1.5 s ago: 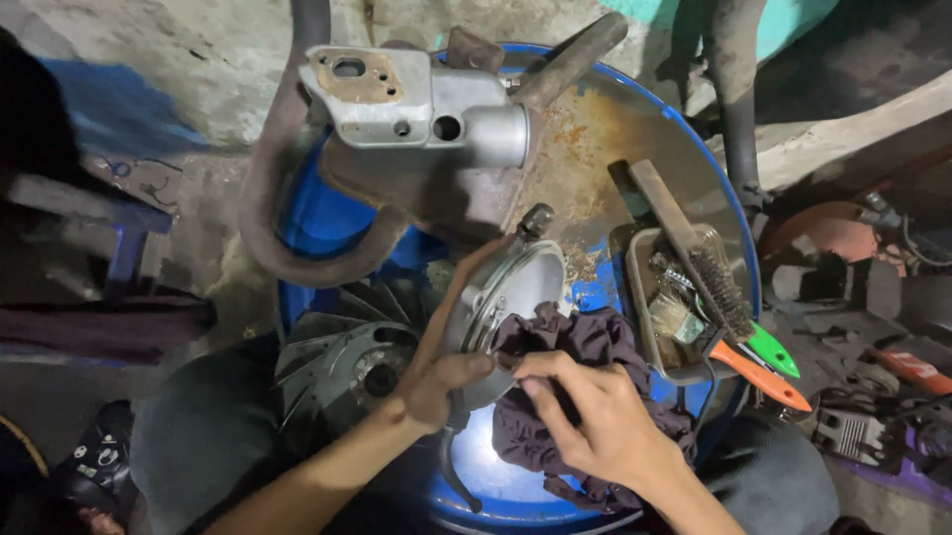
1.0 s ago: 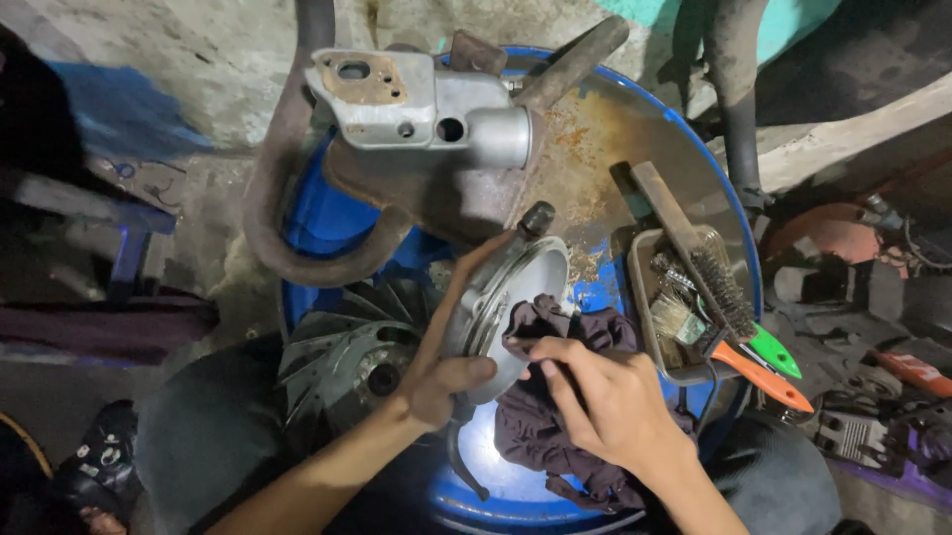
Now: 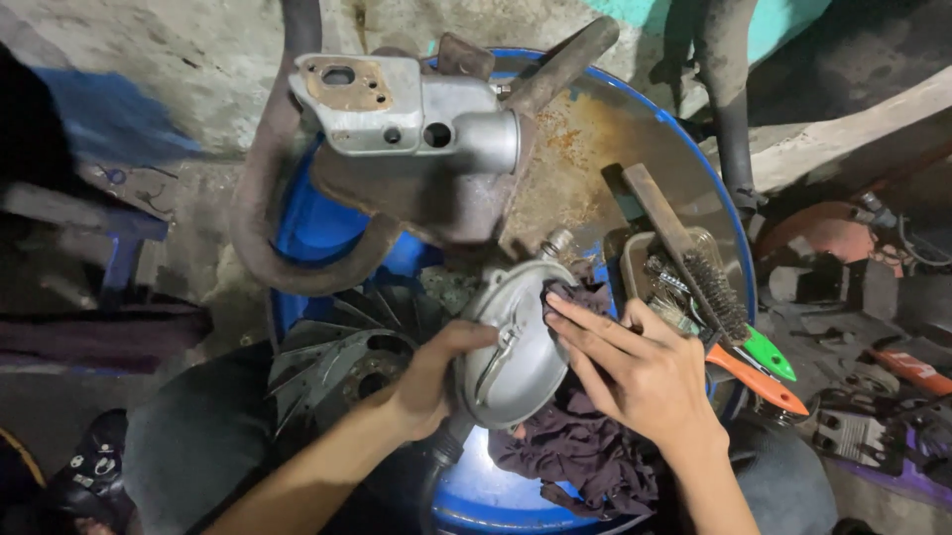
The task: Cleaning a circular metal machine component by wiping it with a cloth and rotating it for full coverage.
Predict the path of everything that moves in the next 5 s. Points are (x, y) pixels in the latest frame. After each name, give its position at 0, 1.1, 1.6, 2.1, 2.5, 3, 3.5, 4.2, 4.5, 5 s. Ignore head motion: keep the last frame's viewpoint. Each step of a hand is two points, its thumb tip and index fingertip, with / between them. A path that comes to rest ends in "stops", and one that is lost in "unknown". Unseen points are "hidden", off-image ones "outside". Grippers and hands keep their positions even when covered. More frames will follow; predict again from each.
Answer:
round metal cover with hose: (516, 345) (525, 411) (528, 392) (524, 393) (521, 404) (537, 390) (518, 339) (489, 314) (449, 296) (504, 329)
dark purple cloth: (577, 424) (591, 421) (587, 431) (582, 431) (579, 433) (584, 431) (595, 416) (585, 418) (566, 411) (567, 411)
left hand: (489, 333)/(510, 335) (538, 333)/(579, 380) (514, 305)/(566, 394) (528, 318)/(555, 327) (532, 325)/(567, 343) (534, 329)/(561, 352) (485, 303)/(529, 294) (433, 265)/(494, 283) (365, 243)/(432, 255) (434, 267)/(504, 305)
right hand: (563, 334)/(552, 320) (536, 367)/(556, 368) (562, 344)/(571, 332) (566, 356)/(570, 341) (553, 397)/(548, 377) (573, 468)/(570, 461) (647, 377)/(639, 377) (588, 386)/(581, 366) (637, 335)/(619, 315) (606, 450)/(602, 400)

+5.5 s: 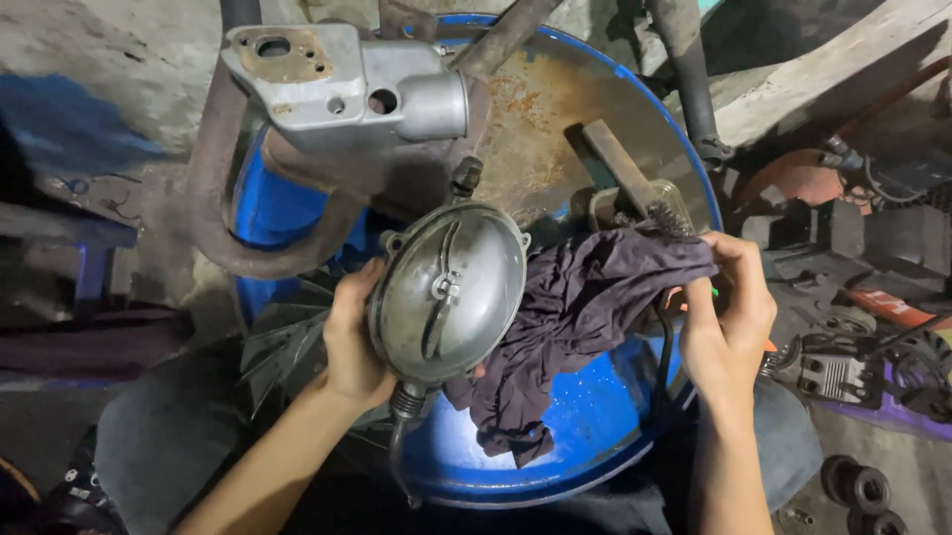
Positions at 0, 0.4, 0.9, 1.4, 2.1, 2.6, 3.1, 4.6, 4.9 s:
round metal cover with hose: (448, 293) (428, 283) (432, 283) (414, 268) (466, 312) (461, 315) (438, 291) (438, 290) (459, 306)
dark purple cloth: (565, 312) (528, 373) (532, 376) (523, 360) (562, 370) (538, 369) (531, 374) (530, 382) (546, 363)
left hand: (379, 247)/(450, 263) (341, 255)/(412, 242) (357, 256)/(455, 258) (321, 251)/(374, 255) (423, 311)/(470, 276) (449, 292)/(487, 293) (444, 327)/(456, 222) (415, 353)/(463, 216) (437, 304)/(472, 252)
right hand: (699, 263)/(698, 247) (589, 475)/(571, 425) (621, 392)/(612, 381) (470, 396)/(467, 345) (567, 296)/(588, 280) (489, 337)/(485, 280) (461, 311)/(463, 295) (473, 314)/(476, 300) (453, 367)/(450, 353)

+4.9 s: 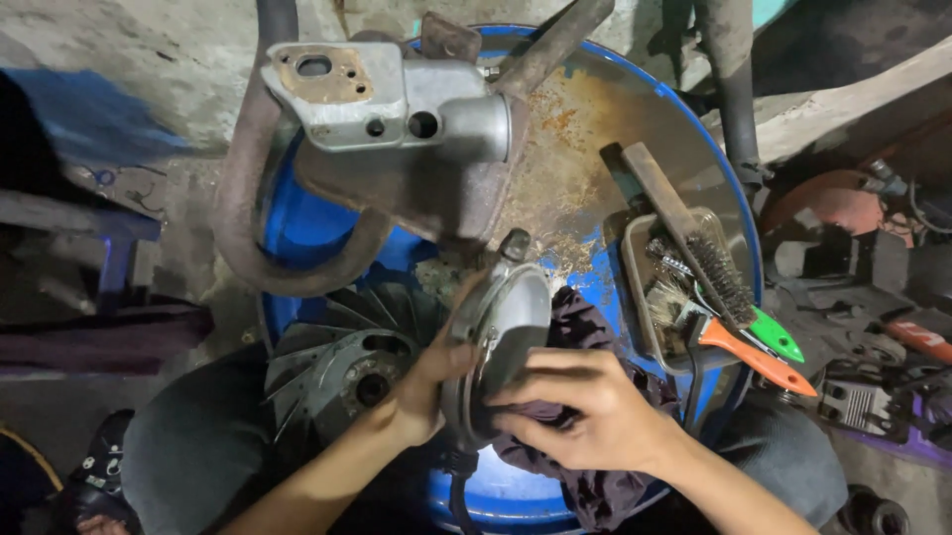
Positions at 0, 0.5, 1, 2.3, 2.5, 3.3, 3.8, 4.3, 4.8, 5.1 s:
round metal cover with hose: (498, 349) (514, 386) (512, 392) (499, 355) (495, 348) (488, 361) (488, 368) (492, 370) (482, 354) (486, 354)
dark purple cloth: (588, 416) (593, 448) (592, 447) (576, 437) (574, 433) (572, 440) (571, 441) (575, 432) (574, 424) (570, 426)
left hand: (479, 351)/(511, 288) (512, 340)/(552, 381) (509, 316)/(565, 365) (476, 347)/(518, 293) (461, 368)/(500, 270) (462, 439)/(509, 273) (473, 467)/(506, 287) (471, 472)/(505, 292) (455, 427)/(484, 263) (450, 410)/(484, 264)
right hand: (493, 419)/(490, 403) (533, 350)/(546, 341) (537, 346)/(544, 333) (534, 326)/(543, 308) (513, 365)/(515, 346) (521, 372)/(527, 356) (518, 386)/(533, 376) (542, 353)/(559, 346) (531, 334)/(562, 319) (541, 328)/(555, 317)

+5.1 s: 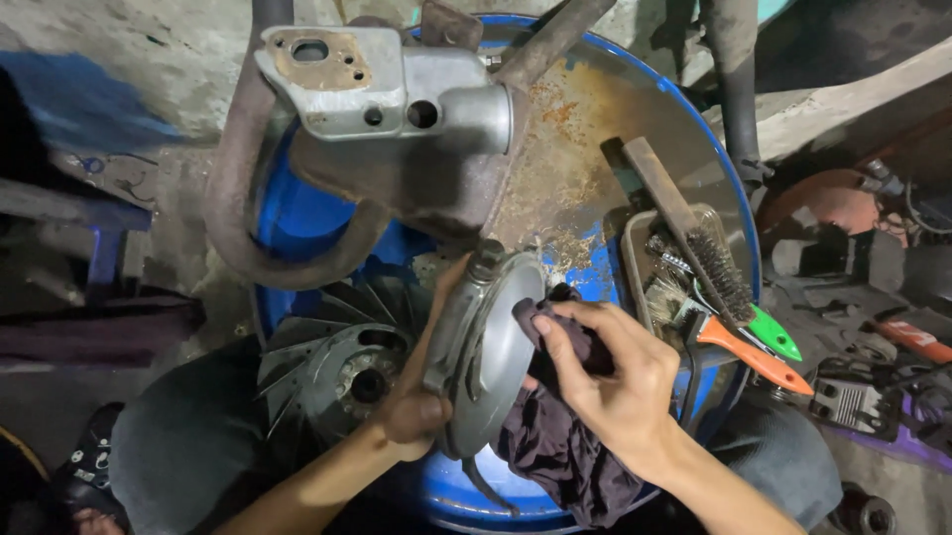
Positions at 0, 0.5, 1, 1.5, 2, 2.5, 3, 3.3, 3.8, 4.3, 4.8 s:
round metal cover with hose: (485, 351) (503, 369) (512, 398) (516, 411) (490, 351) (488, 355) (487, 369) (483, 374) (489, 385) (504, 395) (506, 408)
dark purple cloth: (568, 424) (581, 439) (594, 448) (592, 451) (580, 425) (572, 427) (573, 425) (572, 423) (573, 427) (580, 433) (584, 429)
left hand: (448, 408)/(483, 259) (453, 352)/(544, 362) (489, 326)/(560, 371) (511, 338)/(559, 370) (429, 293)/(529, 301) (458, 400)/(486, 264) (477, 469)/(496, 281) (469, 486)/(503, 296) (469, 490)/(524, 309) (493, 498)/(545, 324) (495, 527)/(549, 335)
right hand: (540, 325)/(554, 313) (571, 318)/(583, 308) (558, 336)/(567, 326) (554, 360)/(564, 351) (572, 320)/(595, 322) (526, 342)/(552, 325) (536, 327)/(548, 310) (539, 322)/(547, 311) (555, 321)/(567, 307) (574, 336)/(586, 316) (576, 345)/(589, 323)

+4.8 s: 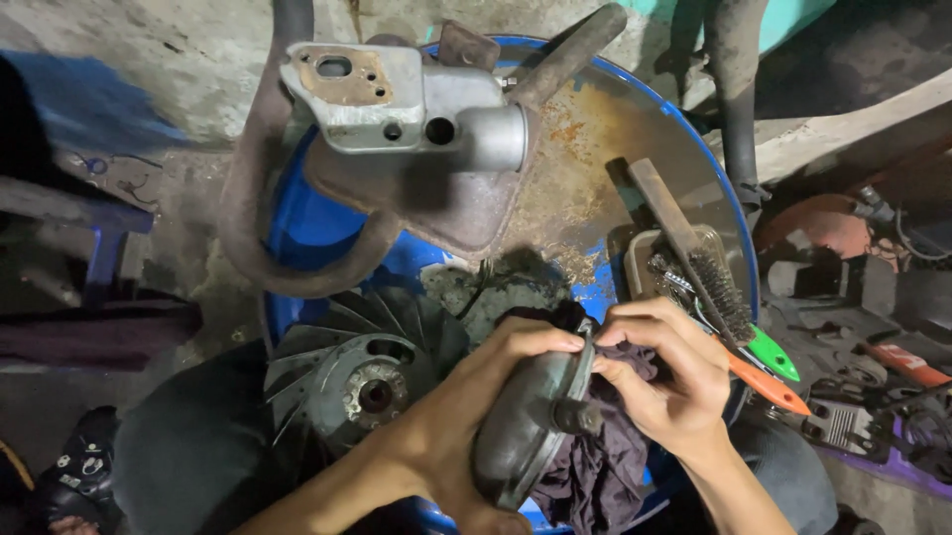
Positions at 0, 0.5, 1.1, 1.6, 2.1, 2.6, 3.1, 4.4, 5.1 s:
round metal cover with hose: (531, 419) (548, 424) (557, 424) (552, 408) (543, 393) (540, 397) (548, 409) stops
dark purple cloth: (598, 443) (609, 460) (610, 471) (609, 458) (606, 442) (604, 452) stops
left hand: outside/(571, 349) (545, 532)/(584, 349) (555, 527)/(592, 348) (560, 513)/(586, 336) (548, 481)/(572, 319) (544, 490)/(575, 322) (548, 508)/(581, 338) stops
right hand: (591, 360)/(604, 338) (622, 416)/(614, 377) (604, 436)/(615, 398) (629, 425)/(640, 394) (641, 362)/(668, 356) (603, 350)/(607, 336) (607, 359)/(614, 351) (613, 359)/(608, 351) (617, 376)/(612, 365)

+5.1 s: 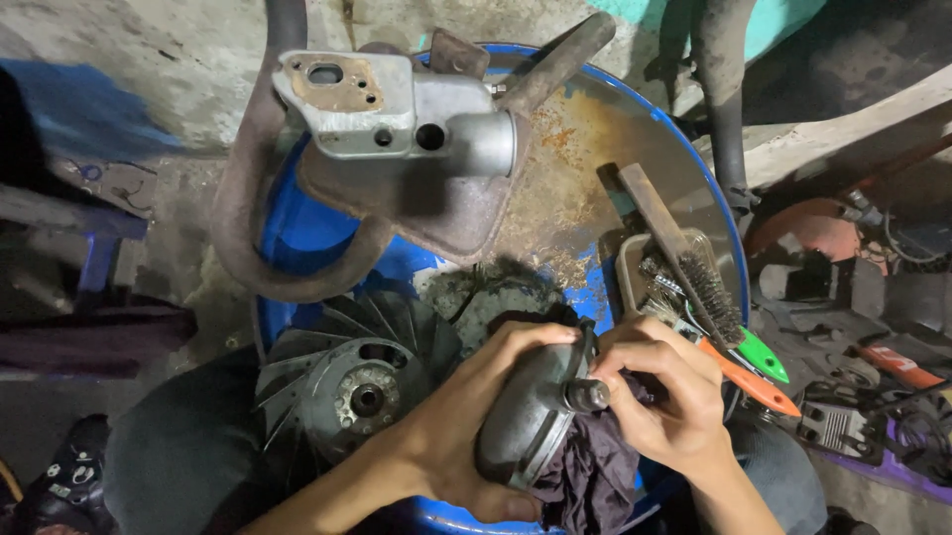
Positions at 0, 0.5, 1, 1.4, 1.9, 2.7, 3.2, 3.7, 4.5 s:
round metal cover with hose: (533, 409) (532, 411) (528, 407) (457, 359) (422, 340) (429, 343) (416, 332) (379, 322) (390, 324)
dark purple cloth: (592, 458) (591, 460) (588, 448) (570, 425) (555, 426) (560, 414) (551, 390) (552, 416) (588, 395)
left hand: (532, 510)/(568, 338) (529, 508)/(570, 343) (517, 495)/(562, 332) (360, 436)/(465, 266) (325, 404)/(426, 281) (332, 384)/(405, 310) (320, 365)/(374, 298) (253, 353)/(342, 257) (279, 352)/(356, 275)
right hand: (603, 376)/(599, 365) (611, 375)/(603, 372) (633, 353)/(622, 355) (643, 402)/(676, 391) (611, 456)/(597, 417) (589, 421)/(595, 405) (502, 465)/(487, 447) (620, 458)/(646, 423) (682, 347)/(700, 337)

